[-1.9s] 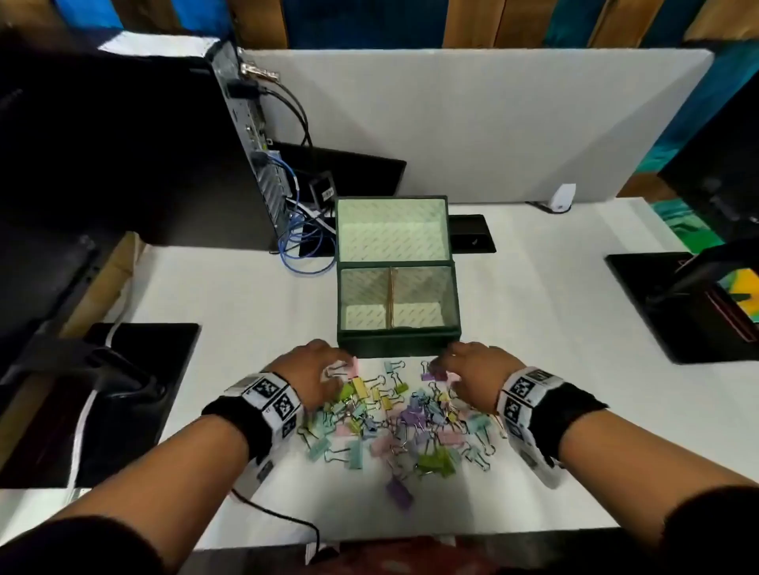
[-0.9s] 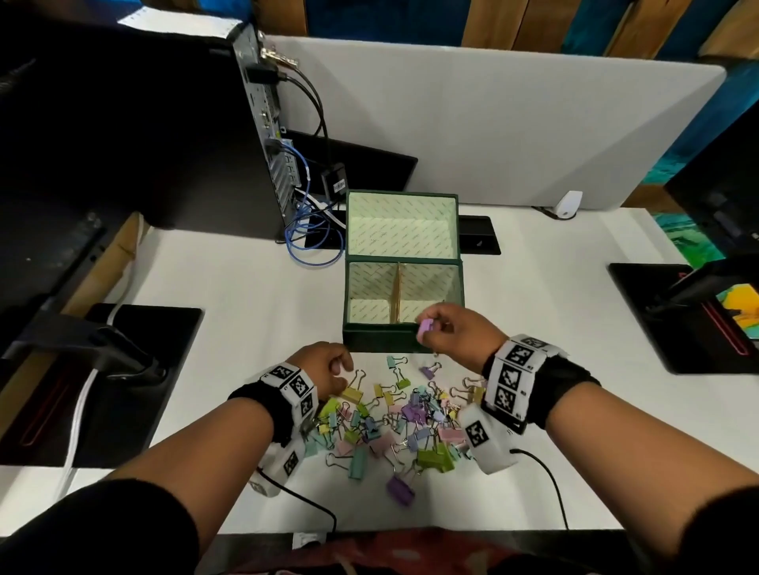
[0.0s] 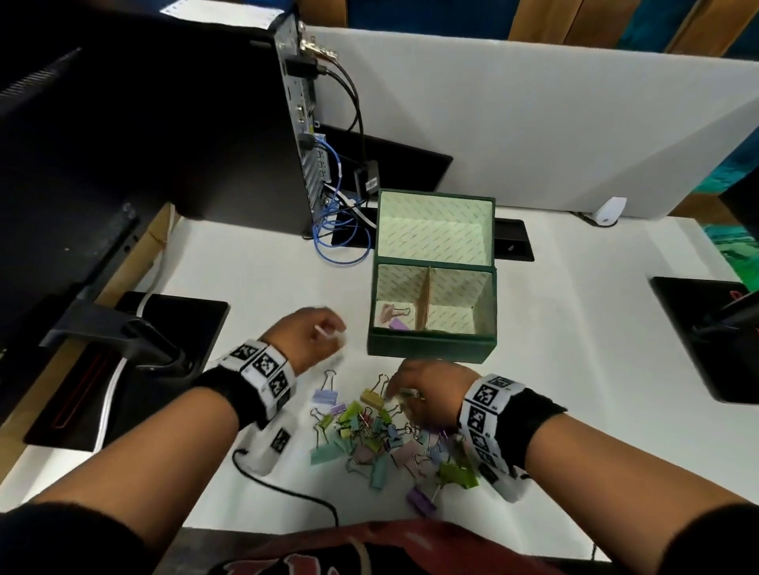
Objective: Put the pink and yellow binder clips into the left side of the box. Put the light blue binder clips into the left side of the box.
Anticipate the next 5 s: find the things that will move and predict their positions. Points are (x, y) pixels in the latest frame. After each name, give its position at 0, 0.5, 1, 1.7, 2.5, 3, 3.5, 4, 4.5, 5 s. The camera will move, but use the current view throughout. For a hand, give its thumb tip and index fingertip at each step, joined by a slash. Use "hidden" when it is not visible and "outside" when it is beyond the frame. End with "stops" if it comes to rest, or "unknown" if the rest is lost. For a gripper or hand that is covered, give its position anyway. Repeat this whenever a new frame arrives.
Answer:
light blue binder clip: (325, 396) (329, 399) (327, 356) (396, 305) stops
yellow binder clip: (372, 398) (370, 401) (398, 310) (406, 312) (406, 312) (406, 312) (406, 312) hidden hidden hidden
lime green binder clip: hidden hidden hidden hidden (372, 393) (392, 368) (415, 341) (393, 323) hidden hidden
mint blue binder clip: hidden hidden hidden hidden (328, 442) (334, 436) (328, 353) (364, 307) (403, 321) (403, 321)
left hand: (342, 341)/(346, 333) (319, 401)/(351, 387) (327, 370)/(336, 357) (337, 359)/(349, 347) (317, 454)/(348, 437) (318, 445)/(356, 432) (317, 362)/(339, 336) (355, 314)/(376, 302) (379, 332)/(399, 316) (354, 443)/(358, 415)
right hand: (406, 398)/(384, 393) (379, 401)/(358, 389) (391, 327)/(392, 301) (405, 385)/(390, 386) (379, 391)/(371, 387) (402, 392)/(375, 383) (414, 341)/(409, 344) (428, 320)/(419, 309) (456, 398)/(435, 395) (399, 464)/(391, 446)

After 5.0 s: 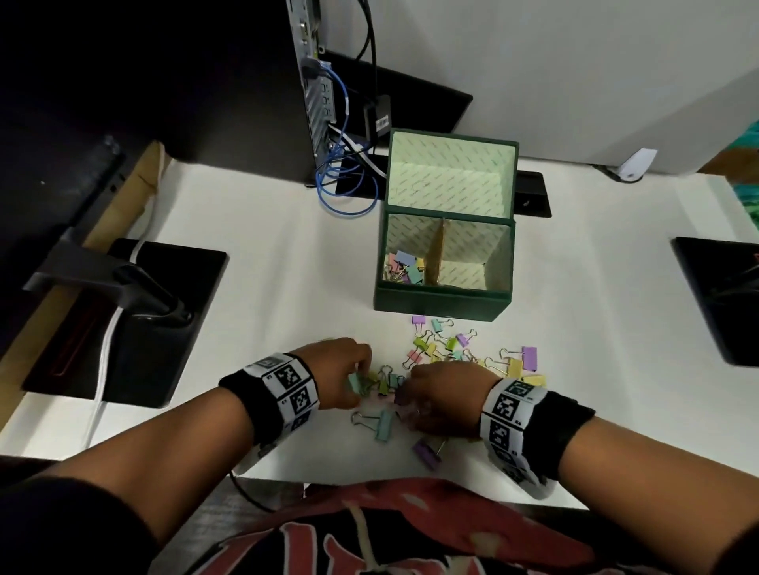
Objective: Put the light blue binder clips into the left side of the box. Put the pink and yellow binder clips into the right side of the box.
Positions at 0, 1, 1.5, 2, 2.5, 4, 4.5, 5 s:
mint blue binder clip: (356, 382) (338, 337) (347, 307) (385, 254) hidden (390, 273) stops
left hand: (361, 397)/(364, 370) (339, 353)/(359, 335) (350, 324)/(371, 302) (391, 268)/(401, 246) (395, 282)/(402, 262) (401, 357)/(395, 338) (411, 351)/(409, 315) (390, 348)/(389, 334)
right hand: (407, 418)/(398, 400) (411, 428)/(394, 401) (406, 404)/(397, 380) (431, 261)/(431, 248) (435, 289)/(428, 270) (425, 362)/(411, 337) (417, 357)/(410, 318) (417, 363)/(412, 330)

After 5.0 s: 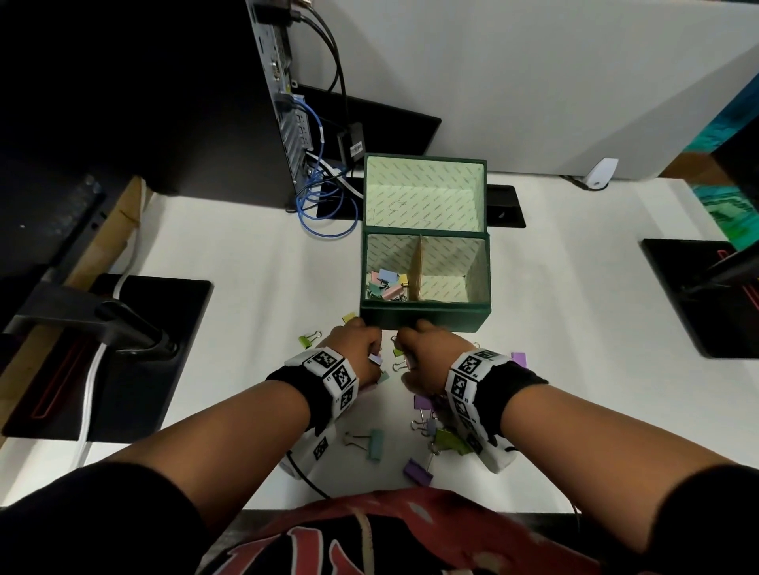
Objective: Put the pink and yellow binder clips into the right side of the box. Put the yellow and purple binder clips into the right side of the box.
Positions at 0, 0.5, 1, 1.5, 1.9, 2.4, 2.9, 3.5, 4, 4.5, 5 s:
bunch of small pink and mint clips: hidden (364, 347) (351, 328) (428, 276) (451, 266) (434, 284) stops
bunch of small pastel clips: hidden hidden (422, 348) (477, 262) (447, 290) (447, 290) (447, 290) (447, 290) (447, 290) hidden hidden
small green binder clip: (306, 340) hidden hidden hidden hidden hidden (309, 335) hidden hidden (346, 316) (453, 258)
left hand: (378, 365)/(376, 351) (372, 359)/(367, 347) (357, 330)/(349, 322) (435, 269)/(425, 265) (447, 256)/(454, 252) (437, 238)/(449, 227) (307, 344)/(317, 307) (342, 381)/(353, 349) (341, 375)/(344, 360) (360, 333)/(363, 324) (462, 275)/(465, 254)
right hand: (405, 378)/(399, 345) (411, 369)/(401, 359) (415, 365)/(418, 362) (469, 259)/(472, 257) (481, 273)/(466, 248) (484, 298)/(469, 288) (420, 367)/(391, 354) (384, 379)/(360, 358) (402, 370)/(385, 370) (427, 291)/(421, 292) (475, 321)/(466, 315)

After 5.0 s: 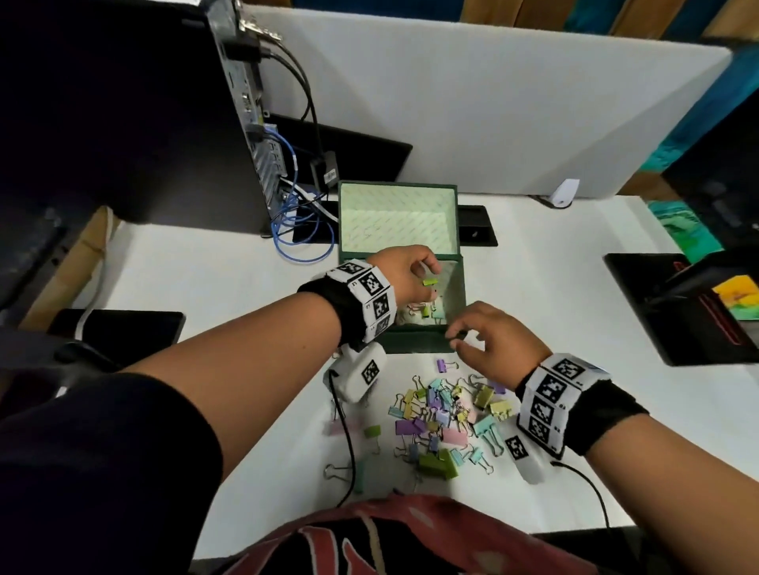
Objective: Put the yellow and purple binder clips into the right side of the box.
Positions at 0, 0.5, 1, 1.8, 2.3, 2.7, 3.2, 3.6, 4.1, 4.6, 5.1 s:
small green binder clip: (429, 281) (437, 300) (437, 300) (437, 300) (437, 300) (437, 300) hidden hidden hidden hidden hidden
small purple binder clip: (365, 389) (365, 389) (365, 389) (365, 389) (365, 389) (365, 395) (405, 308) hidden hidden hidden hidden
bunch of small purple and blue clips: hidden hidden hidden (461, 385) (428, 388) (451, 355) (449, 287) (417, 314) stops
left hand: (438, 298)/(441, 278) (325, 345)/(327, 348) (332, 364)/(330, 349) (331, 366)/(341, 378) (351, 391)/(383, 377) (367, 397)/(372, 389) (412, 315)/(403, 308) (418, 280)/(418, 264) (420, 334)/(432, 323) (402, 408)/(419, 380) (404, 420)/(429, 395)
right hand: (453, 343)/(445, 338) (453, 383)/(427, 360) (448, 383)/(444, 386) (457, 392)/(460, 384) (431, 399)/(421, 385) (437, 360)/(437, 360) (451, 279)/(444, 277) (476, 298)/(460, 276) (518, 364)/(499, 362) (442, 410)/(428, 373) (442, 394)/(432, 377)

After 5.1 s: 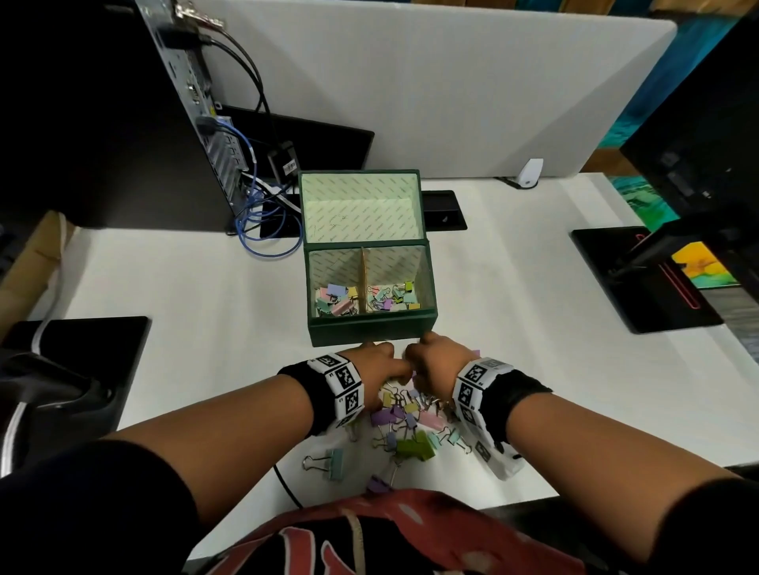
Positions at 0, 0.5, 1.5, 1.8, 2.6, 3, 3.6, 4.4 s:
bunch of small yellow and mint clips: hidden hidden (368, 382) (363, 386) hidden hidden (377, 327) (396, 272)
bunch of small purple clips: hidden (417, 370) hidden hidden hidden (420, 366) (428, 368) (430, 275)
left hand: (380, 407)/(404, 381) (366, 395)/(378, 388) (348, 397)/(376, 378) (351, 390)/(363, 382) (366, 387)/(390, 372) (363, 393)/(371, 389) (381, 346)/(390, 339) (403, 261)/(400, 250)
right hand: (416, 378)/(406, 363) (427, 372)/(422, 362) (431, 390)/(417, 355) (431, 395)/(409, 371) (422, 365)/(413, 360) (428, 365)/(411, 360) (432, 376)/(418, 368) (430, 276)/(413, 257)

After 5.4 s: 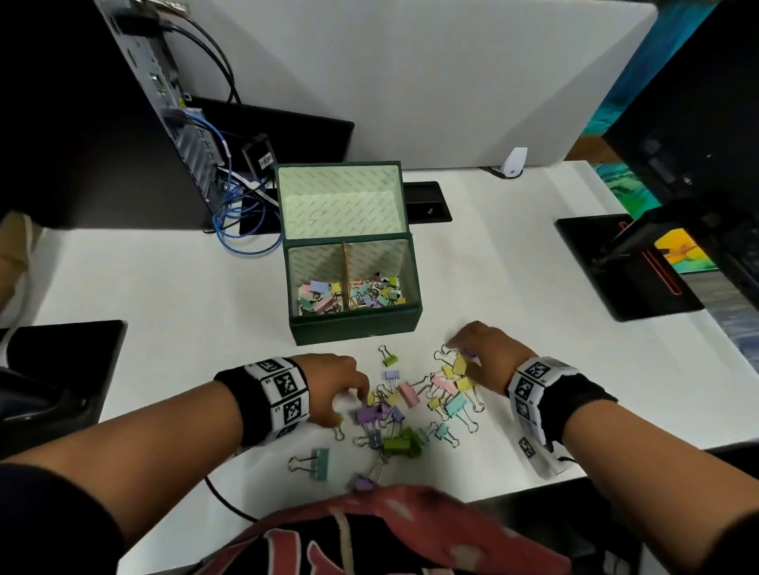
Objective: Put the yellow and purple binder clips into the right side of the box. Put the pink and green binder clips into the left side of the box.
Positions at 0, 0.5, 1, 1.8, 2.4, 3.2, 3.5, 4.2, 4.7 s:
large purple binder clip: (369, 415) (371, 417) (362, 398) (309, 285) (303, 304) (303, 304) (303, 304) (303, 304) hidden
large purple binder clip: (470, 352) (488, 343) hidden hidden (310, 289) (310, 289) (310, 289) (310, 289) hidden
large yellow binder clip: (459, 365) (459, 365) (456, 365) (422, 278) (375, 285) (317, 295) (317, 295) (317, 295) hidden
large pink binder clip: (299, 421) (299, 421) (299, 421) (299, 421) (299, 421) (298, 421) (302, 408) (298, 371) (292, 295)
large green binder clip: (398, 443) (398, 443) (398, 443) (398, 443) (398, 443) (403, 452) (404, 455) (390, 429) (353, 280)
left hand: (341, 421)/(365, 395) (368, 424)/(393, 410) (353, 407)/(371, 397) (303, 286)/(311, 279) (266, 364)/(285, 353) (287, 421)/(320, 400) (299, 419)/(310, 385) (307, 385)/(301, 363) (306, 311)/(294, 290)
right hand: (467, 364)/(446, 344) (478, 356)/(473, 342) (450, 370)/(458, 347) (409, 278)/(420, 280) (326, 294)/(318, 254) (429, 463)/(378, 439) (420, 459)/(381, 443) (399, 431)/(375, 414) (354, 292)/(347, 276)

